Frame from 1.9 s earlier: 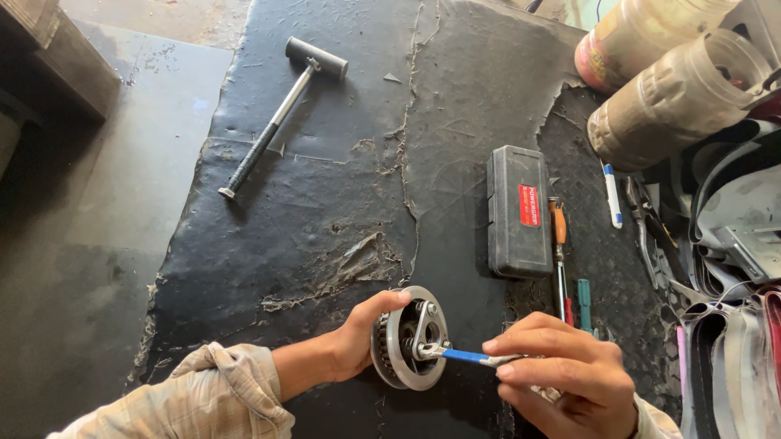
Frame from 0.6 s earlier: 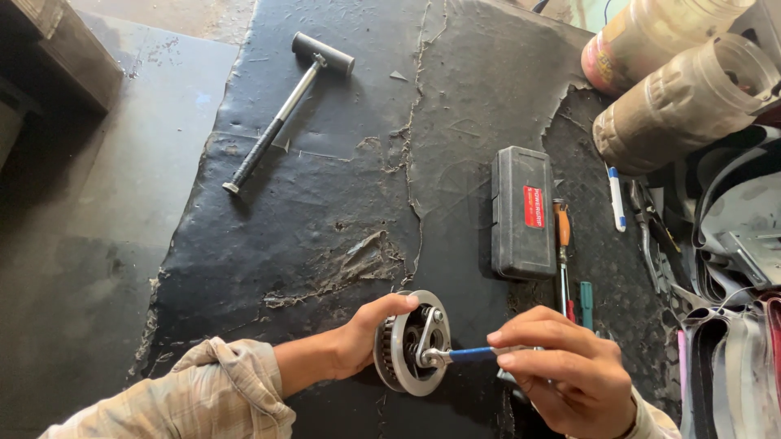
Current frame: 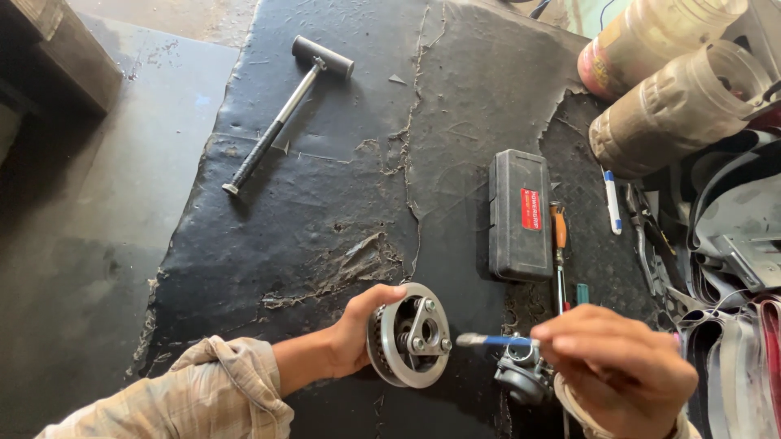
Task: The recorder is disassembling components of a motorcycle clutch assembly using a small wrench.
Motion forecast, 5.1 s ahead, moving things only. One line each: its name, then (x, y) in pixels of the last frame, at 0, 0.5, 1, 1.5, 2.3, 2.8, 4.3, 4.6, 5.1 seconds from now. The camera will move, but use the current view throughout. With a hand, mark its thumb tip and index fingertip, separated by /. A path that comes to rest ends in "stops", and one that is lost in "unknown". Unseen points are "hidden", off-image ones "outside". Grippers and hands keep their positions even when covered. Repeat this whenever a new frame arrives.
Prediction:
small blue-handled wrench: (506, 341) (493, 324) (487, 322) (500, 312) (483, 312) (480, 322) (481, 320) (476, 341) (490, 334)
triangular metal plate: (427, 330) (429, 326) (429, 329) (430, 337) (435, 343) stops
small steel bolt: (430, 305) (429, 301) (429, 302) (433, 313) (442, 318) (440, 316) (442, 323) (438, 319) (437, 320)
small steel bolt: (445, 345) (447, 340) (448, 341) (447, 354) (451, 356) (450, 355) (448, 361) stops
small steel bolt: (417, 344) (418, 341) (419, 343) (419, 352) (427, 360) (427, 360) (426, 365) (422, 359) (420, 359)
left hand: (398, 287)/(432, 321) (396, 284)/(431, 317) (398, 286)/(430, 320) (403, 294)/(435, 328) (412, 302)/(443, 330) (411, 303)/(439, 330) (415, 308)/(446, 330) (412, 299)/(441, 334) (408, 299)/(437, 333)
right hand: (547, 362)/(554, 348) (514, 306)/(520, 288) (511, 307)/(514, 290) (533, 304)/(537, 288) (514, 299)/(519, 285) (508, 317)/(524, 305) (513, 330)/(503, 323) (514, 367)/(504, 356) (520, 366)/(533, 360)

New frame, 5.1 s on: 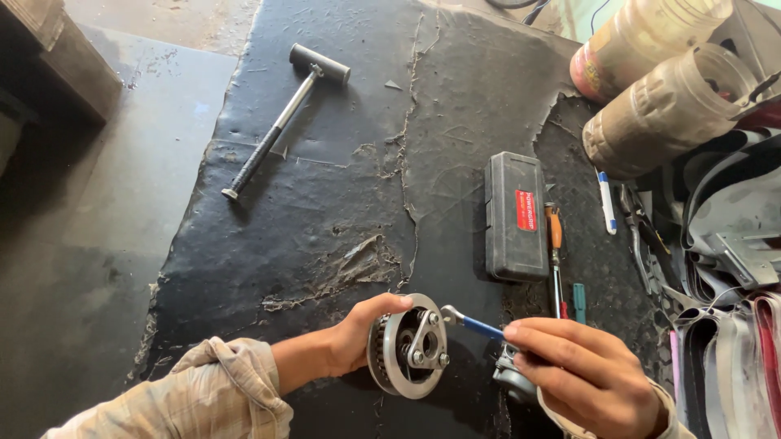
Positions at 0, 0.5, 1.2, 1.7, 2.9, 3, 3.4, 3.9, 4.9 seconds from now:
round silver clutch hub: (408, 345) (400, 328) (404, 333) (406, 335) (404, 341) (404, 341) (405, 340) (404, 340) (398, 302)
small blue-handled wrench: (484, 329) (473, 295) (458, 275) stops
triangular metal plate: (428, 343) (423, 324) (432, 333) (434, 336) (431, 340) (431, 339) (431, 338) (430, 338) (414, 292)
small steel bolt: (433, 318) (424, 300) (436, 309) (437, 310) (433, 314) (433, 313) (434, 313) (436, 314) (442, 297)
small steel bolt: (443, 360) (435, 331) (441, 335) (442, 337) (443, 348) (443, 347) (443, 346) (442, 346) (433, 302)
small steel bolt: (417, 357) (422, 344) (433, 356) (435, 359) (431, 362) (431, 361) (430, 360) (428, 359) (406, 306)
left hand: (405, 298)/(434, 332) (401, 292)/(427, 316) (416, 305)/(423, 301) (420, 310)/(424, 302) (413, 306)/(432, 327) (413, 307)/(429, 328) (413, 305)/(431, 329) (410, 304)/(432, 333) (376, 255)/(422, 283)
right hand: (514, 360)/(527, 352) (454, 329)/(454, 307) (447, 314)/(444, 295) (438, 320)/(445, 302) (435, 319)/(441, 306) (440, 321)/(437, 305) (438, 324)/(438, 302) (448, 323)/(444, 306) (449, 316)/(449, 301)

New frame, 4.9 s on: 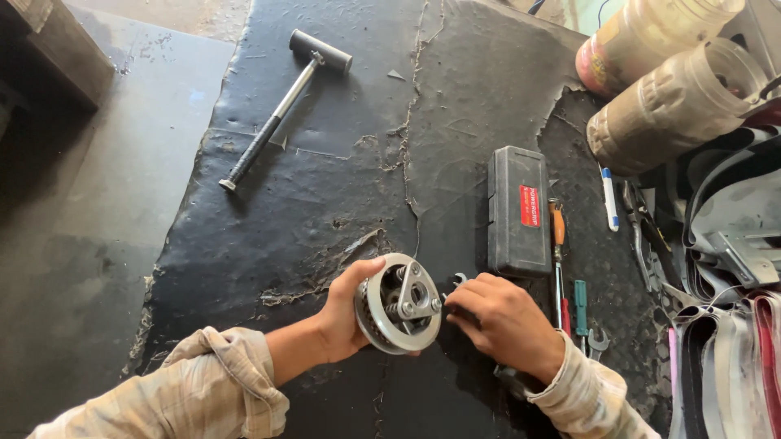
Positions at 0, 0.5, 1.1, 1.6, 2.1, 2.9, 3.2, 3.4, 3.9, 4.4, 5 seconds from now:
round silver clutch hub: (399, 305) (404, 321) stops
triangular metal plate: (416, 294) (427, 315) stops
small steel bolt: (436, 305) (439, 324) (438, 322) (440, 320) (441, 320) (442, 322) (441, 322) (444, 322) (446, 323) (456, 319) (455, 297)
small steel bolt: (408, 309) (422, 332) stops
left hand: (377, 256)/(424, 284) (394, 278)/(428, 306) (393, 274)/(426, 306) (391, 274)/(426, 302) (391, 275)/(426, 302) (391, 275)/(425, 303) (392, 275)/(426, 302) (392, 277)/(424, 303) (393, 278)/(426, 305) (391, 277)/(423, 304) (395, 277)/(428, 299)
right hand: (452, 318)/(452, 304) (442, 331)/(448, 318) (446, 332)/(442, 316) (450, 336)/(444, 315) (446, 329)/(453, 310) (457, 333)/(452, 321) (455, 335)/(449, 320) (450, 336)/(445, 317) (454, 334)/(447, 316) (465, 332)/(453, 315) (460, 318)/(461, 306)

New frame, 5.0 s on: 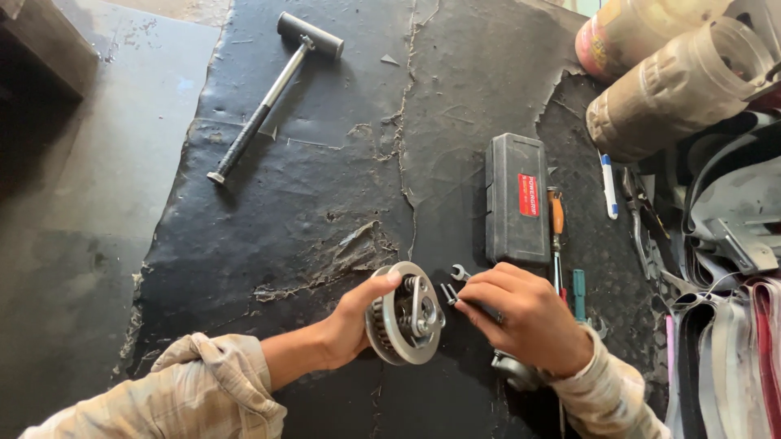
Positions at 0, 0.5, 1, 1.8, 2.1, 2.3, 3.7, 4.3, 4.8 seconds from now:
round silver clutch hub: (404, 313) (409, 321) (409, 321) (409, 321) (408, 321) (409, 322) (408, 327) (391, 299) (401, 314)
triangular metal plate: (425, 309) (436, 315) (435, 315) (431, 313) (431, 313) (432, 314) (428, 322) (407, 294) (428, 308)
small steel bolt: (422, 324) (440, 338) (437, 335) (437, 337) (437, 334) (437, 333) (468, 314) (465, 292) hidden
dark coil spring: hidden hidden hidden hidden hidden hidden hidden (379, 312) (393, 328)
left hand: (393, 272)/(426, 294) (405, 289)/(425, 287) (401, 285)/(432, 304) (401, 285)/(431, 305) (402, 285)/(432, 305) (402, 285)/(432, 306) (390, 282)/(426, 303) (363, 258)/(403, 270) (382, 273)/(418, 296)
right hand: (459, 314)/(461, 302) (442, 347)/(446, 328) (442, 343)/(445, 324) (451, 347)/(437, 337) (444, 345)/(444, 327) (440, 345)/(447, 321) (479, 322)/(479, 304) (466, 303)/(467, 286) (435, 351)/(445, 304)

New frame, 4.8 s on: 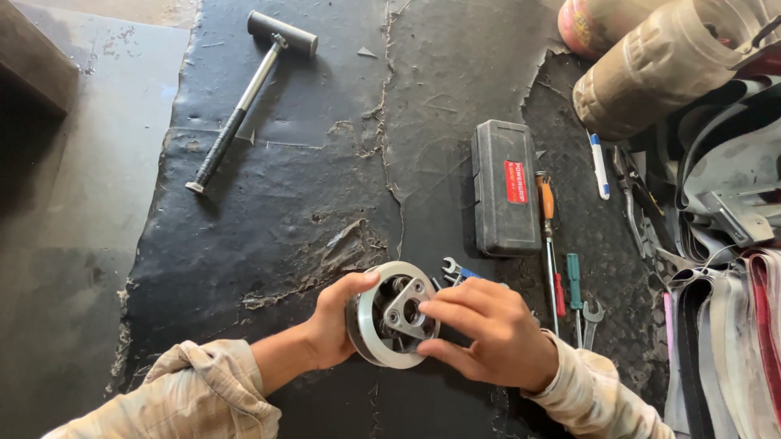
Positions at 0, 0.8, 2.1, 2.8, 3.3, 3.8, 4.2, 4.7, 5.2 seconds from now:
round silver clutch hub: (392, 315) (396, 334) (403, 329) stops
triangular metal plate: (411, 310) (449, 260) (428, 281) (419, 247) (410, 242) stops
dark coil spring: (384, 329) (384, 346) (386, 341) (386, 341) (386, 341) (386, 341) (385, 339) (367, 275) (387, 273)
dark coil spring: hidden (423, 345) (422, 340) (422, 340) (422, 340) (422, 340) (422, 337) (440, 277) (441, 285)
left hand: (369, 274)/(409, 294) (372, 284)/(414, 303) (415, 305)/(400, 240) (401, 266)/(401, 240) (395, 264)/(389, 241) (387, 349)/(376, 314) (383, 353)/(374, 335) (371, 285)/(366, 266) (378, 271)/(389, 265)
right hand: (422, 354)/(429, 305) (476, 262)/(464, 262) (457, 288)/(452, 269) (444, 272)/(430, 249) (448, 286)/(442, 259) (442, 338)/(441, 315) (428, 357)/(425, 327) (444, 291)/(447, 265) (456, 291)/(445, 271)

